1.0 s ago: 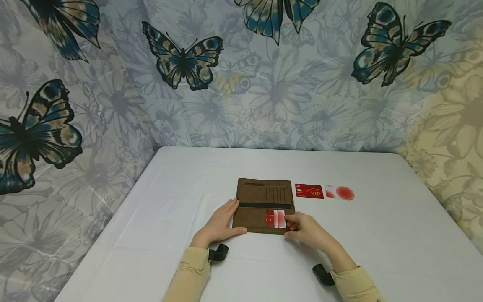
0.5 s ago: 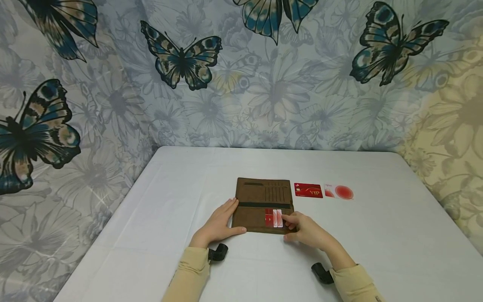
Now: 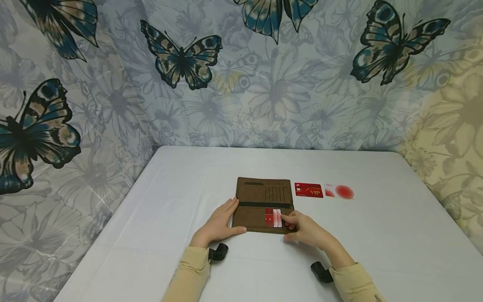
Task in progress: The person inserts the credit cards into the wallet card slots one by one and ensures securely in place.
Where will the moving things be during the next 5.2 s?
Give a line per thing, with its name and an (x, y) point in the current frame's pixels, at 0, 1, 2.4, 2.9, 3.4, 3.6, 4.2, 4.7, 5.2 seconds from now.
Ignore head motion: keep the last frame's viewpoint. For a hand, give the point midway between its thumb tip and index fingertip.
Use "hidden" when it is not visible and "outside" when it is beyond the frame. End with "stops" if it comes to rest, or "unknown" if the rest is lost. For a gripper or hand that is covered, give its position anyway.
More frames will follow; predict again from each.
right hand: (288, 228) (287, 229) (305, 233) (322, 212) (327, 191) (326, 187) (321, 189) stops

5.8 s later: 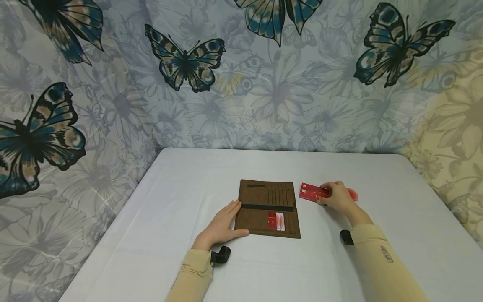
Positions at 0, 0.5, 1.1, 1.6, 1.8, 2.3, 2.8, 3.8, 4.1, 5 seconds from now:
red VIP card: (315, 193) (316, 194) (320, 193) (315, 199) (310, 207) (304, 215) (300, 217) (298, 225) (297, 225) (293, 223)
right hand: (327, 194) (332, 193) (337, 191) (333, 197) (327, 204) (319, 214) (314, 216) (311, 222) (309, 220) (303, 216)

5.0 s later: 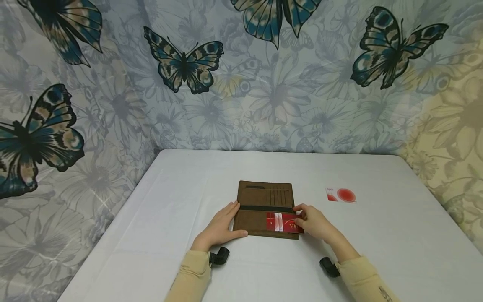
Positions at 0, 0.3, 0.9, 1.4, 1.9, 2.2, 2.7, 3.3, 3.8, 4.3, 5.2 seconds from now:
right hand: (301, 217) (306, 218) (310, 230) (306, 227) (302, 226) (300, 227) (300, 228) (297, 231) (296, 232) (293, 233) (292, 231)

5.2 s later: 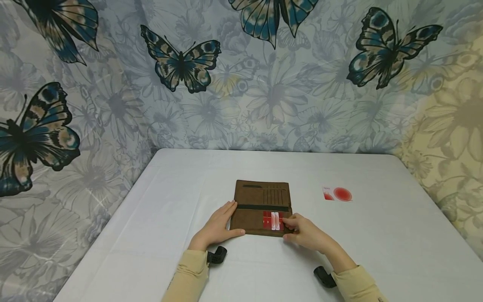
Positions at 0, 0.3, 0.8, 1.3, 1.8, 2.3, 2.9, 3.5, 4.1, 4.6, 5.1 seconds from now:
white card with red circle: (337, 194) (337, 194) (337, 194) (337, 194) (337, 194) (337, 194) (337, 194) (338, 194) (337, 194) (337, 191) (321, 198)
right hand: (289, 230) (288, 229) (289, 230) (309, 220) (340, 205) (350, 193) (352, 194) (351, 196) (353, 195) (357, 189) (342, 194)

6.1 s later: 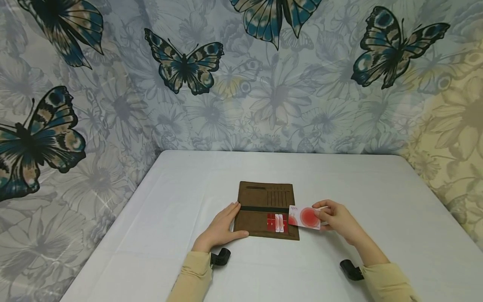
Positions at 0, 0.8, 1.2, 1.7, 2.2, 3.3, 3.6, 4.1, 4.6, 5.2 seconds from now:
white card with red circle: (305, 217) (303, 222) (303, 226) (302, 225) (301, 224) (296, 223) stops
right hand: (320, 211) (318, 216) (317, 220) (316, 218) (314, 218) (304, 217) (304, 217) (304, 222) (307, 232) (306, 236)

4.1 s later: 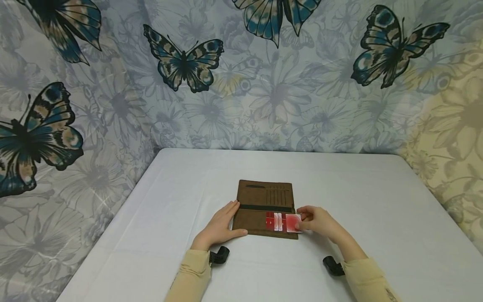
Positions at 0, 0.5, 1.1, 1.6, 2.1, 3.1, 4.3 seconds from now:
right hand: (303, 221) (306, 230) (305, 235) (303, 235) (300, 236) (297, 232) (293, 234)

